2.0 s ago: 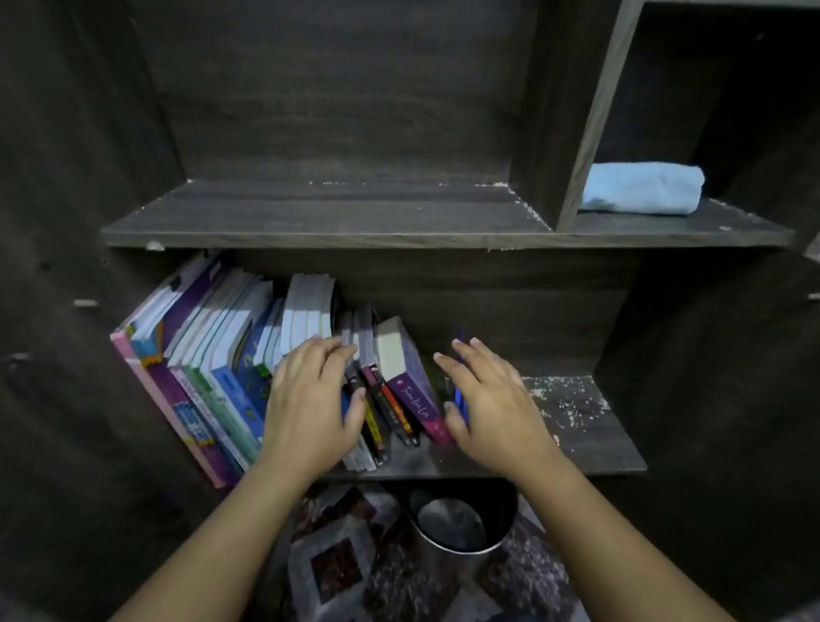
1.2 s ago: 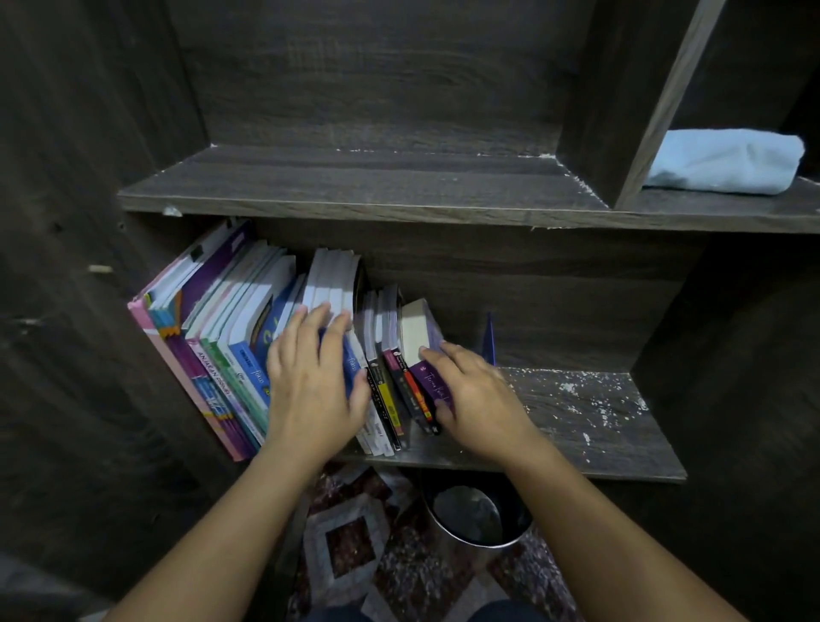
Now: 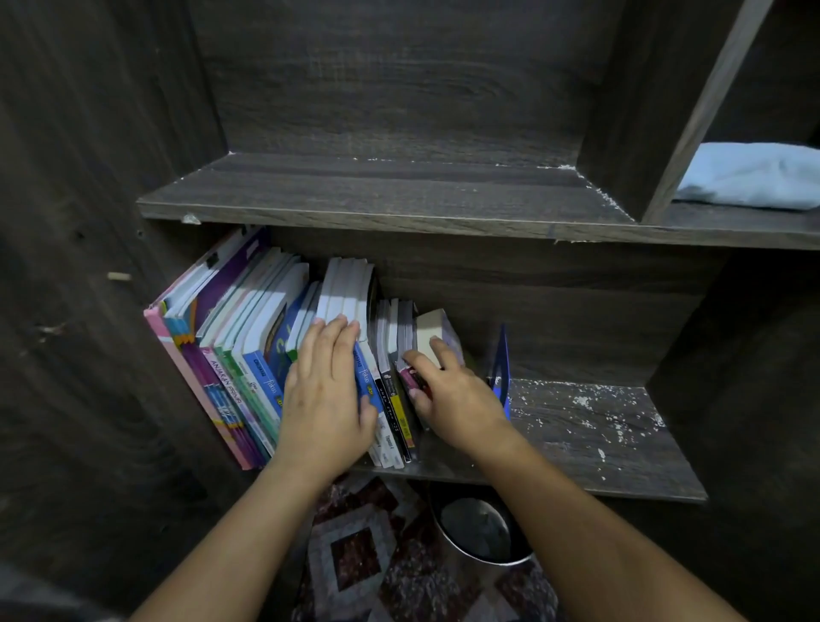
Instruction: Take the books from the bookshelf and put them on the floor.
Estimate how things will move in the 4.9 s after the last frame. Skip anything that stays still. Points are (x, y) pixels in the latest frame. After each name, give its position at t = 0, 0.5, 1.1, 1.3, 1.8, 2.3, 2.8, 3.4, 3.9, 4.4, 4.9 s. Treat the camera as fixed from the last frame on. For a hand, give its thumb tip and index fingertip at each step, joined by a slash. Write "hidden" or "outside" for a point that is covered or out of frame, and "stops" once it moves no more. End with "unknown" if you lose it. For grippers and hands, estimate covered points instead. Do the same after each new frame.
blue metal bookend: (501, 375) (509, 383) (513, 377) (514, 375) (528, 388) (606, 436) (724, 605) (621, 582) (590, 571) (584, 578) (575, 592)
bunch of novels with a thick purple book: (432, 362) (432, 362) (432, 362) (463, 371) (446, 371) (424, 347) (426, 374) stops
left hand: (366, 400)/(350, 325) (434, 402)/(425, 369) (465, 353)/(420, 331) (467, 354)/(416, 326) (456, 348)/(427, 298) (495, 385)/(479, 351) (596, 483)/(571, 447) (563, 496)/(558, 462) (565, 485)/(558, 465) (565, 487)/(562, 464) (516, 465)/(511, 422)
right hand: (412, 390)/(406, 348) (504, 381)/(515, 358) (502, 378)/(503, 360) (502, 380)/(503, 359) (534, 385)/(534, 360) (616, 413)/(617, 406) (734, 552)/(740, 545) (649, 575)/(648, 569) (612, 573)/(611, 547) (615, 581)/(618, 553) (597, 470)/(596, 450)

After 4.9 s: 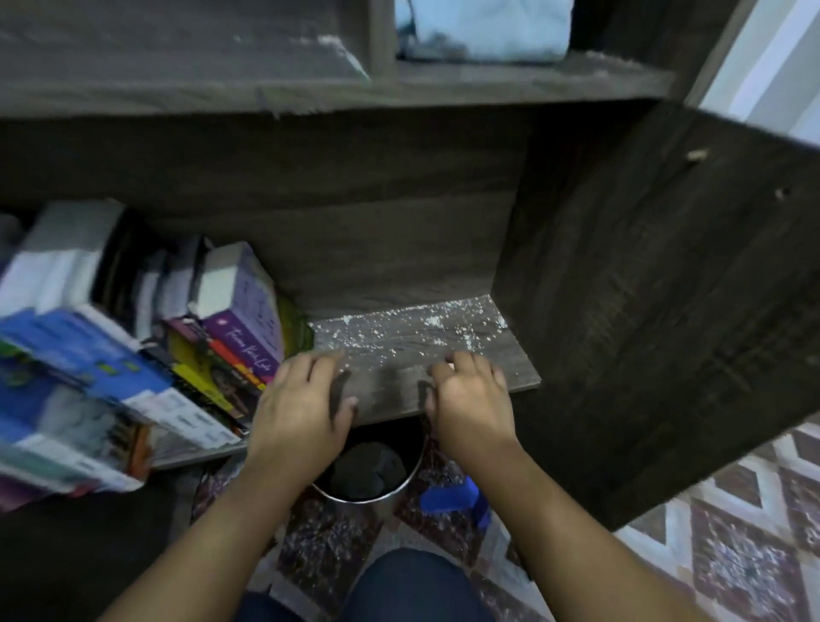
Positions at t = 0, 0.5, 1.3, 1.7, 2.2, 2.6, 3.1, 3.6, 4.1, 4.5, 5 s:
bunch of novels with a thick purple book: (241, 321) (241, 321) (248, 330) (250, 332) (279, 328) (284, 324) (290, 329) (333, 342) (491, 453) (672, 611) outside
left hand: (349, 402)/(338, 359) (194, 344)/(157, 288) (160, 371)/(96, 277) (166, 373)/(92, 273) (172, 376)/(92, 275) (171, 379)/(93, 275) (209, 364)/(81, 274) (306, 378)/(285, 306) (466, 471)/(465, 423) outside/(672, 579) outside/(712, 590)
right hand: (433, 383)/(433, 363) (320, 369)/(305, 326) (253, 343)/(172, 280) (253, 337)/(174, 283) (292, 315)/(203, 289) (280, 321)/(238, 293) (314, 284)/(313, 279) (366, 347)/(358, 275) (515, 492)/(529, 421) outside/(713, 590) outside

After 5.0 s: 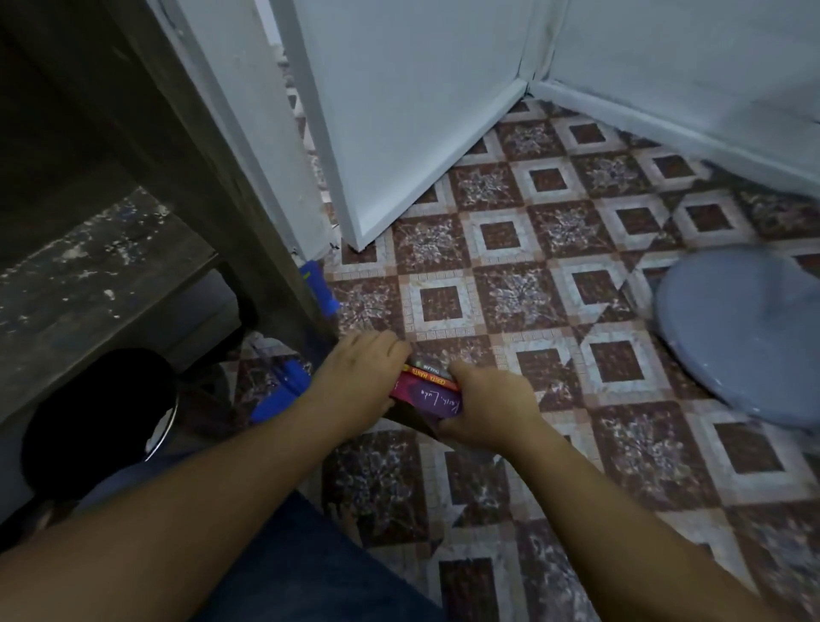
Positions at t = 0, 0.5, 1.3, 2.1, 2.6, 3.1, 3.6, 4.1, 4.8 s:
bunch of novels with a thick purple book: (427, 389) (426, 382) (440, 375) (424, 410) stops
left hand: (402, 394)/(413, 344) (412, 373)/(418, 332) (408, 376)/(416, 337) (235, 341)/(236, 291) outside outside outside outside outside
right hand: (424, 412)/(449, 375) (439, 397)/(446, 364) (458, 433)/(440, 395) (288, 304)/(294, 281) outside outside outside outside outside

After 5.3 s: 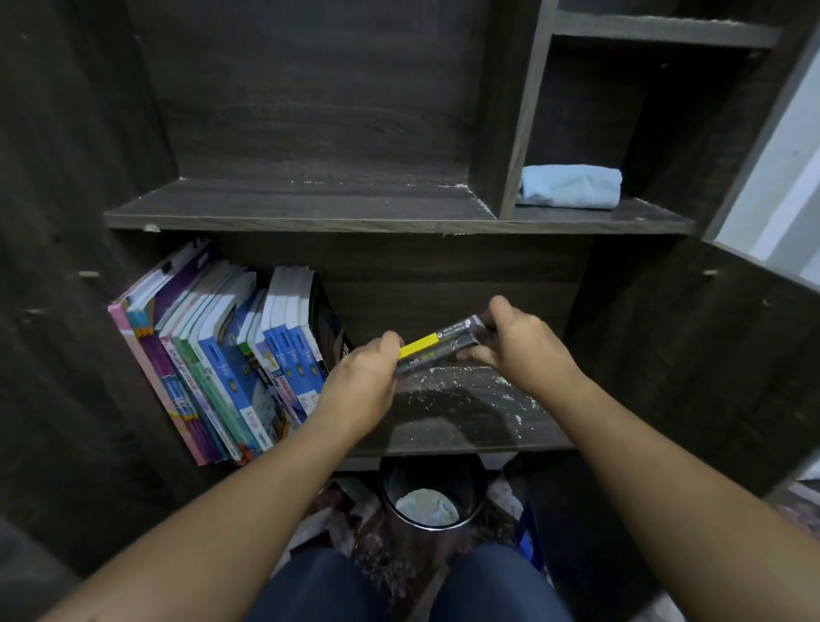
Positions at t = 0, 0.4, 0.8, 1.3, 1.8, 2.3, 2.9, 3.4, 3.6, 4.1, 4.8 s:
bunch of yellow and grey paperbacks: (436, 346) (493, 374) (628, 473) outside outside outside outside outside stops
blue Fokus textbook and black book: (316, 344) (316, 344) (316, 344) (316, 344) (316, 344) (316, 344) (316, 344) (316, 344) (316, 344) (316, 344) (340, 371)
left hand: (393, 373)/(397, 345) (453, 378)/(466, 359) (617, 476)/(595, 438) outside/(790, 616) outside outside outside (658, 563)/(656, 546) (589, 501)/(584, 474) (361, 393)/(350, 348) (280, 371)/(261, 310)
right hand: (458, 351)/(486, 326) (508, 373)/(508, 356) (653, 494)/(659, 460) outside outside outside outside (709, 586)/(704, 569) (626, 523)/(626, 503) (420, 398)/(420, 375) (325, 349)/(284, 302)

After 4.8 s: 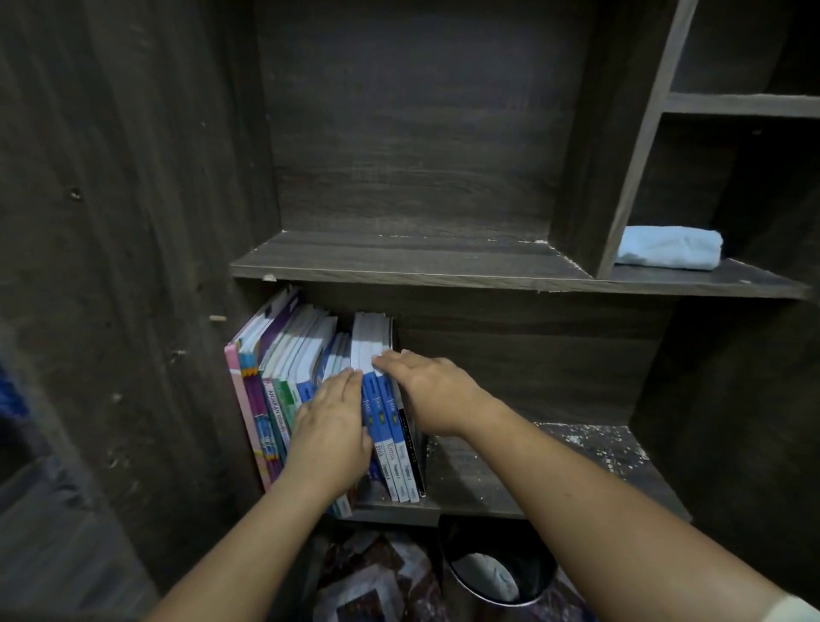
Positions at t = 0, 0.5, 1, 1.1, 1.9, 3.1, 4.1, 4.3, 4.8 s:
blue Fokus textbook and black book: (401, 417) (415, 407) (445, 398) (460, 397) (663, 542) outside outside outside outside
left hand: (370, 418)/(356, 357) (369, 422)/(356, 354) (432, 462)/(400, 394) (456, 465)/(423, 398) (652, 518)/(664, 499) outside outside outside outside
right hand: (410, 398)/(375, 349) (437, 380)/(407, 344) (479, 361)/(469, 363) (505, 357)/(495, 354) (712, 558)/(723, 529) outside outside outside outside

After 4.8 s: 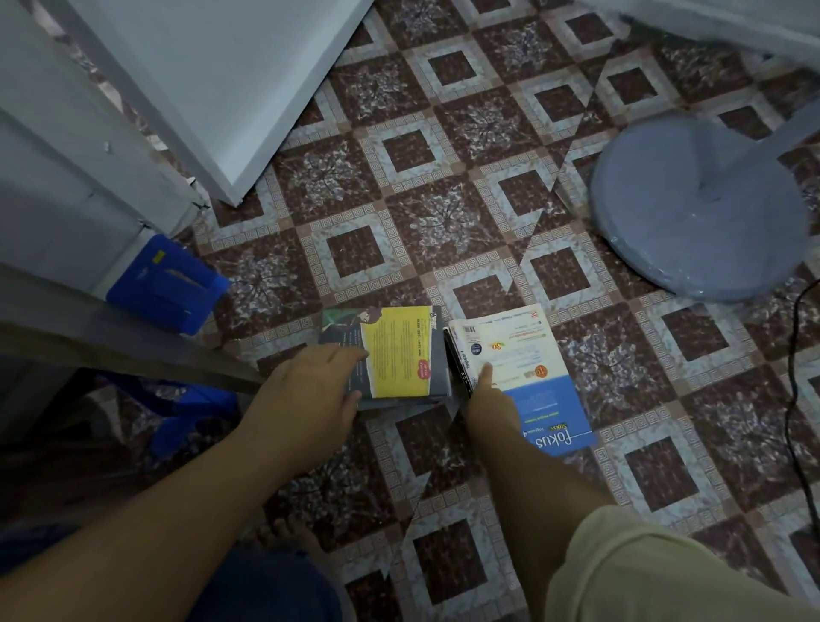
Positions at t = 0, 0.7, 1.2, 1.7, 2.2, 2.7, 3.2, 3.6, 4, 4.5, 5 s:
blue Fokus textbook and black book: (519, 381) (516, 463) stops
pair of blue Kimia and Fizik textbooks: hidden hidden hidden hidden hidden hidden hidden hidden hidden outside (403, 382)
left hand: (365, 382)/(370, 335) (320, 363)/(322, 304) outside unknown
right hand: (478, 412)/(493, 362) (419, 365)/(421, 341) (43, 400)/(57, 347) unknown

